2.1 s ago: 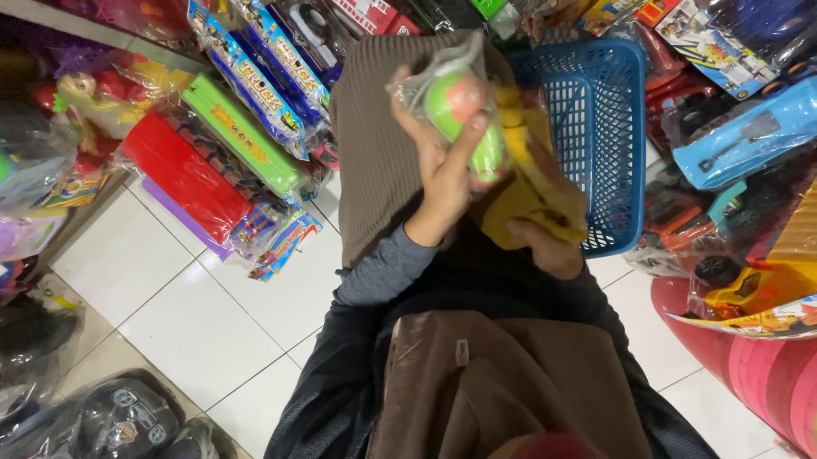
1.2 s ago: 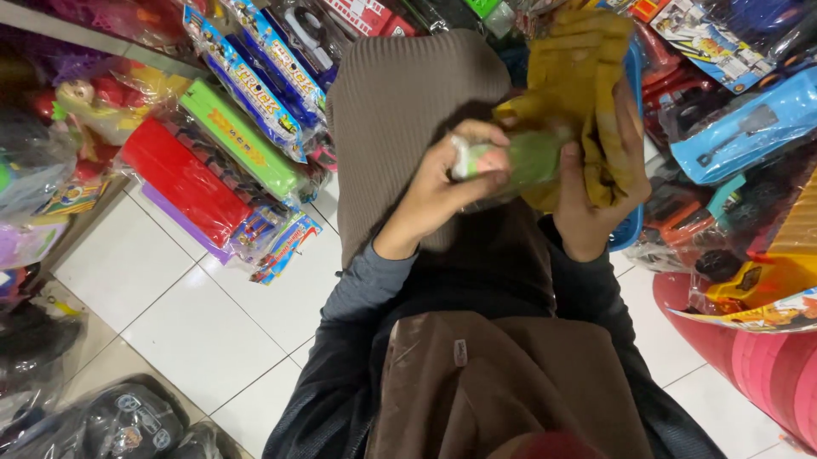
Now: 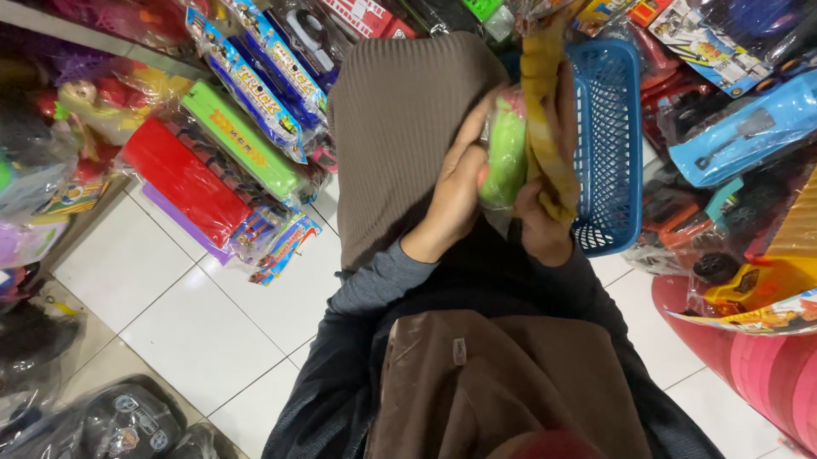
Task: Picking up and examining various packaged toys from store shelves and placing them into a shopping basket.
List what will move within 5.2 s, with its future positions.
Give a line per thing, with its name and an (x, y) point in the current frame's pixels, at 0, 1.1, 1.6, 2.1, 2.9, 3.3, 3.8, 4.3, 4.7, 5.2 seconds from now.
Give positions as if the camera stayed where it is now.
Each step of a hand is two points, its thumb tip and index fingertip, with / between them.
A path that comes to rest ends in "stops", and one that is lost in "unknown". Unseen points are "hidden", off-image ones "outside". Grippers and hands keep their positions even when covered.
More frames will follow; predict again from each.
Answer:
green toy in clear plastic bag: (504, 150) (536, 176) (499, 131) (481, 93) (481, 109) (489, 105) (472, 110) (491, 202) (488, 176) (543, 134)
yellow cloth: (546, 115) (593, 125) (542, 137) (497, 139) (491, 154) (501, 148) (492, 155) (550, 143) (633, 141) (619, 154)
left hand: (482, 144)/(492, 88) (519, 180)/(516, 129) (495, 155)/(467, 100) (424, 150)/(475, 124) (471, 145)/(471, 100) (474, 157)/(491, 129) (451, 138)/(474, 111) (484, 167)/(498, 136) (462, 164)/(478, 134) (542, 145)/(530, 93)
right hand: (515, 183)/(527, 114) (595, 179)/(606, 136) (511, 212)/(535, 125) (462, 221)/(471, 154) (471, 235)/(480, 167) (465, 229)/(465, 170) (477, 231)/(473, 173) (509, 221)/(510, 149) (732, 152)/(721, 94) (687, 153)/(661, 116)

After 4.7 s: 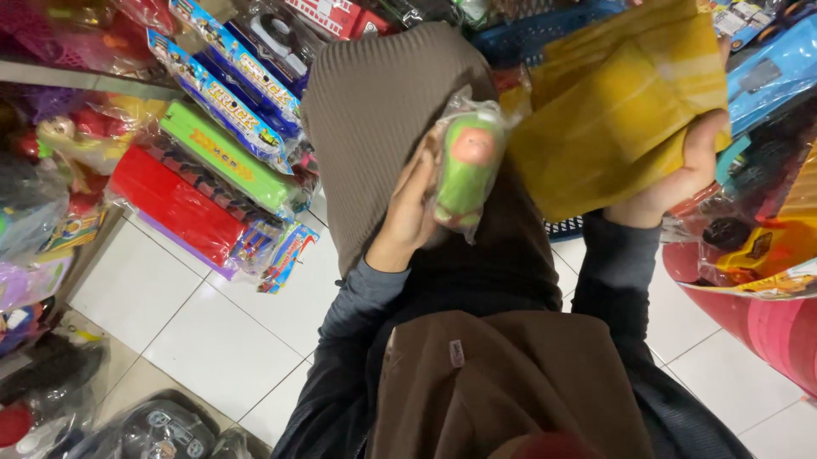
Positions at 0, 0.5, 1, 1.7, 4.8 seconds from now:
green toy in clear plastic bag: (467, 166) (520, 114) outside outside hidden
yellow cloth: (615, 112) (609, 130) (561, 144) (517, 155) (533, 175)
left hand: (438, 158)/(453, 123) (520, 126)/(502, 71) (528, 7)/outside outside outside
right hand: (724, 114)/(707, 48) (685, 111)/(653, 73) (637, 84)/(614, 60) (537, 73)/(541, 58) unknown

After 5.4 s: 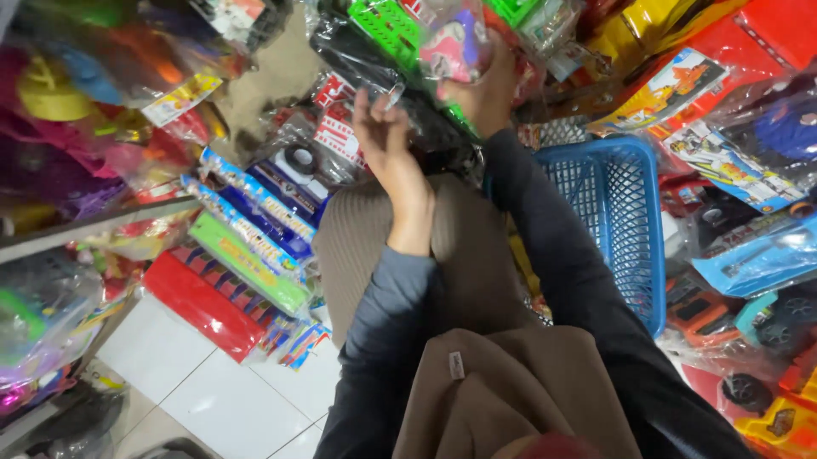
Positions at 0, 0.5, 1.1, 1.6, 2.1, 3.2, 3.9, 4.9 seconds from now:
yellow cloth: (521, 261) (521, 261) (541, 191) (558, 200) (507, 203) (469, 151) (500, 160) (512, 142)
bag of pink and purple toy binoculars: (453, 46) (477, 153) (419, 206) (425, 228) (448, 222) hidden (434, 237) (400, 377)
left hand: (404, 115)/(369, 90) (434, 179)/(421, 135) (403, 256)/(379, 192) (399, 268)/(378, 209) (422, 271)/(405, 214) (467, 253)/(432, 216) (472, 277)/(412, 204) (317, 284)/(262, 260)
right hand: (443, 80)/(491, 29) (480, 235)/(497, 186) (549, 217)/(589, 202) (574, 243)/(579, 220) (471, 333)/(487, 281) (424, 311)/(402, 268) (483, 306)/(466, 264) (435, 297)/(439, 264)

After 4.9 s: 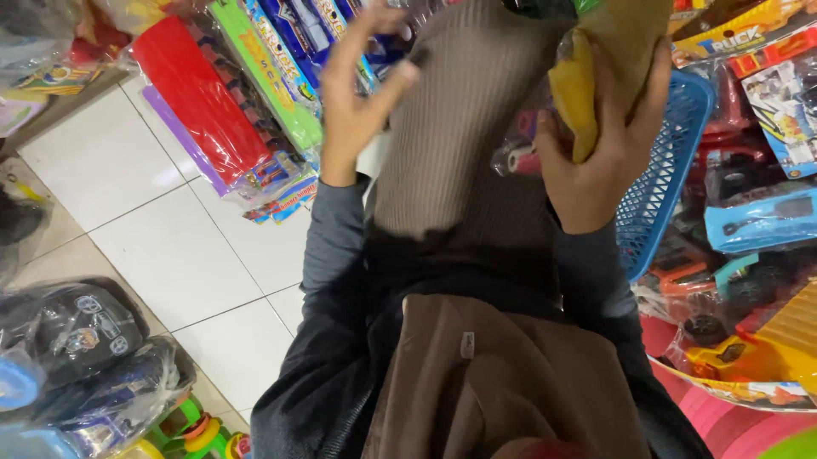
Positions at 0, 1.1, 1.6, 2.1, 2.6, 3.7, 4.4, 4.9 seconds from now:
yellow cloth: (610, 64) (613, 74) (616, 73) (607, 73) (601, 72) (627, 50) (606, 25) (677, 77)
bag of pink and purple toy binoculars: (523, 147) (523, 147) (523, 147) (523, 147) (523, 147) (557, 110) (543, 103) (562, 81)
packaged blue toy truck: (291, 45) (291, 45) (291, 45) (294, 44) (314, 28) outside stops
packaged blue toy truck: (345, 32) (390, 38) (381, 34) outside stops
left hand: (421, 87)/(390, 23) (392, 4)/outside outside (300, 45)/(242, 24) (339, 27)/(265, 7) (557, 161)/(555, 48) (557, 142)/(553, 56) (551, 154)/(539, 22)
right hand: (548, 122)/(595, 59) (549, 133)/(593, 79) (550, 132)/(597, 69) (546, 131)/(593, 73) (543, 128)/(590, 67) (571, 119)/(600, 52) (551, 101)/(566, 32) (660, 86)/(662, 30)

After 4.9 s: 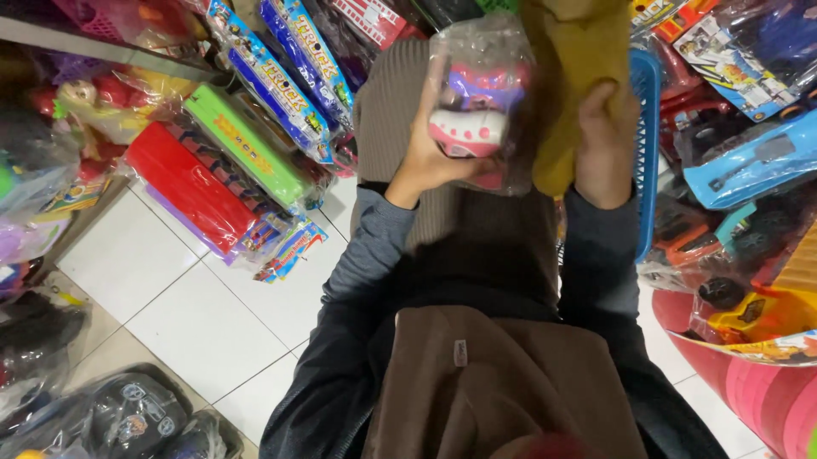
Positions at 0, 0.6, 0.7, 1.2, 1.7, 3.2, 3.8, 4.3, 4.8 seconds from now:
yellow cloth: (577, 83) (508, 112) (493, 110) (532, 121) (523, 128) (541, 169) (499, 126) (520, 87) (500, 94)
bag of pink and purple toy binoculars: (477, 108) (453, 98) (444, 84) (475, 128) (469, 125) (484, 111) (456, 131) (461, 157) (434, 167)
left hand: (496, 168)/(452, 58) (463, 108)/(441, 41) (460, 107)/(434, 47) (482, 139)/(450, 67) (481, 133)/(459, 67) (445, 89)/(439, 52) (455, 123)/(469, 94) (468, 136)/(482, 109) (445, 122)/(473, 96)
right hand: (561, 95)/(556, 45) (487, 167)/(505, 85) (473, 187)/(477, 117) (525, 176)/(532, 115) (524, 179)/(523, 119) (583, 205)/(536, 143) (484, 196)/(515, 108) (495, 156)/(493, 86) (476, 192)/(455, 127)

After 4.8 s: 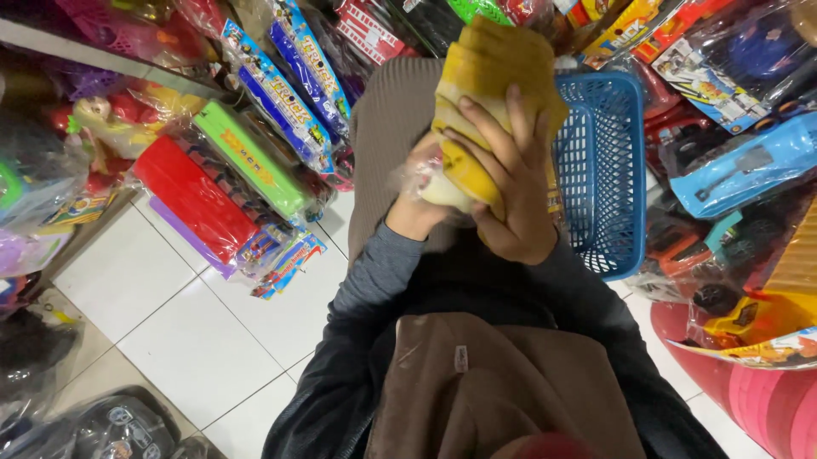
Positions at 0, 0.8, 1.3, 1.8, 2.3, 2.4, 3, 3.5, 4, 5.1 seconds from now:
yellow cloth: (495, 102) (537, 131) (549, 163) (538, 175) (506, 190) (523, 189) (544, 164) (527, 180) (538, 141) (550, 160)
bag of pink and purple toy binoculars: (434, 176) (474, 157) (502, 115) (488, 144) (459, 136) (472, 155) (482, 177) (470, 149) (467, 162) (484, 172)
left hand: (444, 133)/(471, 109) (465, 140)/(485, 131) (482, 155)/(458, 107) (493, 182)/(448, 99) (465, 153)/(449, 118) (469, 163)/(455, 133) (473, 179)/(459, 157) (463, 155)/(453, 143) (494, 170)/(469, 102) (486, 180)/(480, 126)
right hand: (474, 194)/(454, 134) (537, 163)/(540, 98) (574, 170)/(576, 140) (571, 180)/(557, 167) (511, 209)/(534, 140) (534, 198)/(543, 143) (551, 197)/(535, 159) (537, 199)/(532, 162) (513, 210)/(541, 128) (547, 194)/(563, 119)

